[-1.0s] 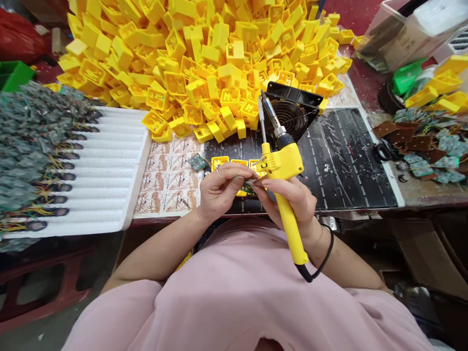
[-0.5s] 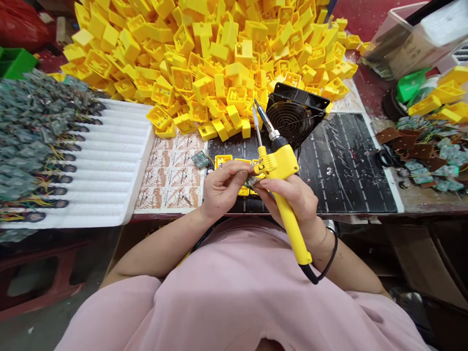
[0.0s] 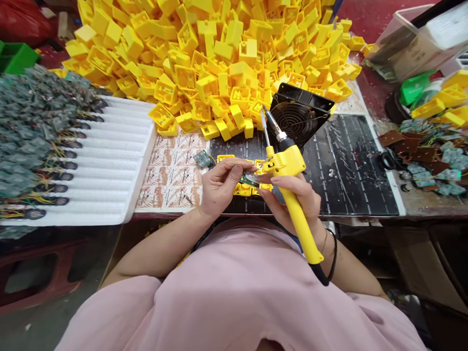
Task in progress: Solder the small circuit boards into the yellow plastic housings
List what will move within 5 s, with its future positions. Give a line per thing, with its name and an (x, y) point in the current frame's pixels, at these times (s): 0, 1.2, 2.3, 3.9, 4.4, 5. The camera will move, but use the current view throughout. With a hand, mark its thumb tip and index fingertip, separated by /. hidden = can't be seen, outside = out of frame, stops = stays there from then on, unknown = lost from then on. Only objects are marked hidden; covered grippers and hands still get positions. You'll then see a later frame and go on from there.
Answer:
yellow soldering gun: (288, 175) (294, 170) (286, 161) (318, 181) (294, 186) (264, 197)
left hand: (241, 167)/(251, 167) (242, 164)/(246, 166) (252, 157)/(253, 165) (207, 177)/(207, 180) (208, 182)/(210, 187) (210, 180)/(212, 184)
right hand: (262, 192)/(272, 185) (271, 182)/(278, 174) (257, 179)/(267, 165) (315, 195)/(334, 152) (286, 190)/(297, 163) (256, 201)/(261, 198)

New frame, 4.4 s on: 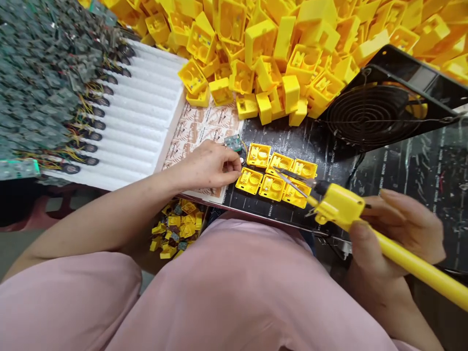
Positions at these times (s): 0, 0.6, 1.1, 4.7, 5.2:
yellow soldering gun: (355, 220) (304, 217) (310, 215) hidden hidden
small wired circuit board: (20, 169) (20, 169) (20, 169) (20, 169) outside
left hand: (234, 172)/(234, 177) (236, 170)/(237, 174) (237, 171)/(236, 176) (237, 175)/(240, 180) (26, 143)/(12, 148)
right hand: (336, 216)/(378, 193) (289, 215)/(301, 220) (300, 213)/(312, 218) unknown

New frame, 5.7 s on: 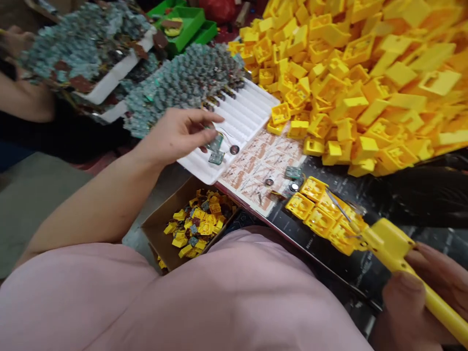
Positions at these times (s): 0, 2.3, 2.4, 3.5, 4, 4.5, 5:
yellow soldering gun: (395, 255) (416, 273) (412, 270) (413, 270) (415, 270) (416, 272) (418, 273)
left hand: (227, 132)/(224, 124) (329, 195)/(316, 194) stops
right hand: (388, 267)/(427, 254) (392, 266)/(410, 276) (392, 264)/(404, 275) (408, 273)/(405, 278) (393, 265)/(407, 277) (419, 273)/(405, 279) (403, 273)/(416, 277)

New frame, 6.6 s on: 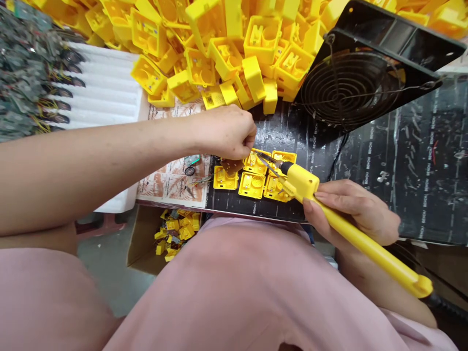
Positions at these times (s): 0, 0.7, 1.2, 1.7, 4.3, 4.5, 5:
yellow soldering gun: (314, 195) (326, 196) (309, 208) (324, 208) (287, 223) (266, 218) (276, 211)
small wired circuit board: (231, 165) (231, 165) (233, 169) (232, 169) (217, 157) stops
left hand: (244, 149)/(241, 152) (245, 150)/(244, 151) (243, 159)/(245, 153) (243, 157)/(244, 153) (204, 182)/(208, 184) stops
right hand: (297, 197)/(313, 203) (311, 197)/(327, 186) (291, 214)/(306, 218) (310, 211)/(323, 220) (285, 221)/(282, 213) (260, 222)/(264, 227) (269, 226)/(274, 226)

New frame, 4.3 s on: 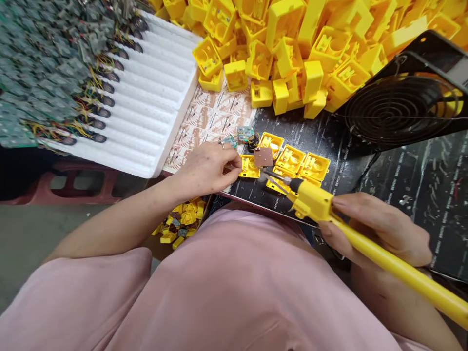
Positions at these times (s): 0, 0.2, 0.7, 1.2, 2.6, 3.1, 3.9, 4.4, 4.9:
yellow soldering gun: (329, 214) (305, 207) (320, 202) hidden (366, 232) (334, 228) (360, 225) (366, 226) (393, 230)
small wired circuit board: (230, 142) (231, 141) (232, 140) (227, 136) (251, 135) (253, 136) (254, 137) (255, 137) (251, 133)
left hand: (235, 166)/(235, 170) (235, 167)/(234, 170) (234, 167)/(234, 171) (235, 157)/(236, 159) (275, 163)/(267, 170) (276, 163)/(266, 170) (273, 167)/(279, 156) (269, 171)/(271, 179) (274, 167)/(268, 174)
right hand: (320, 216)/(334, 201) (295, 212)/(304, 215) (311, 214)/(314, 215) unknown

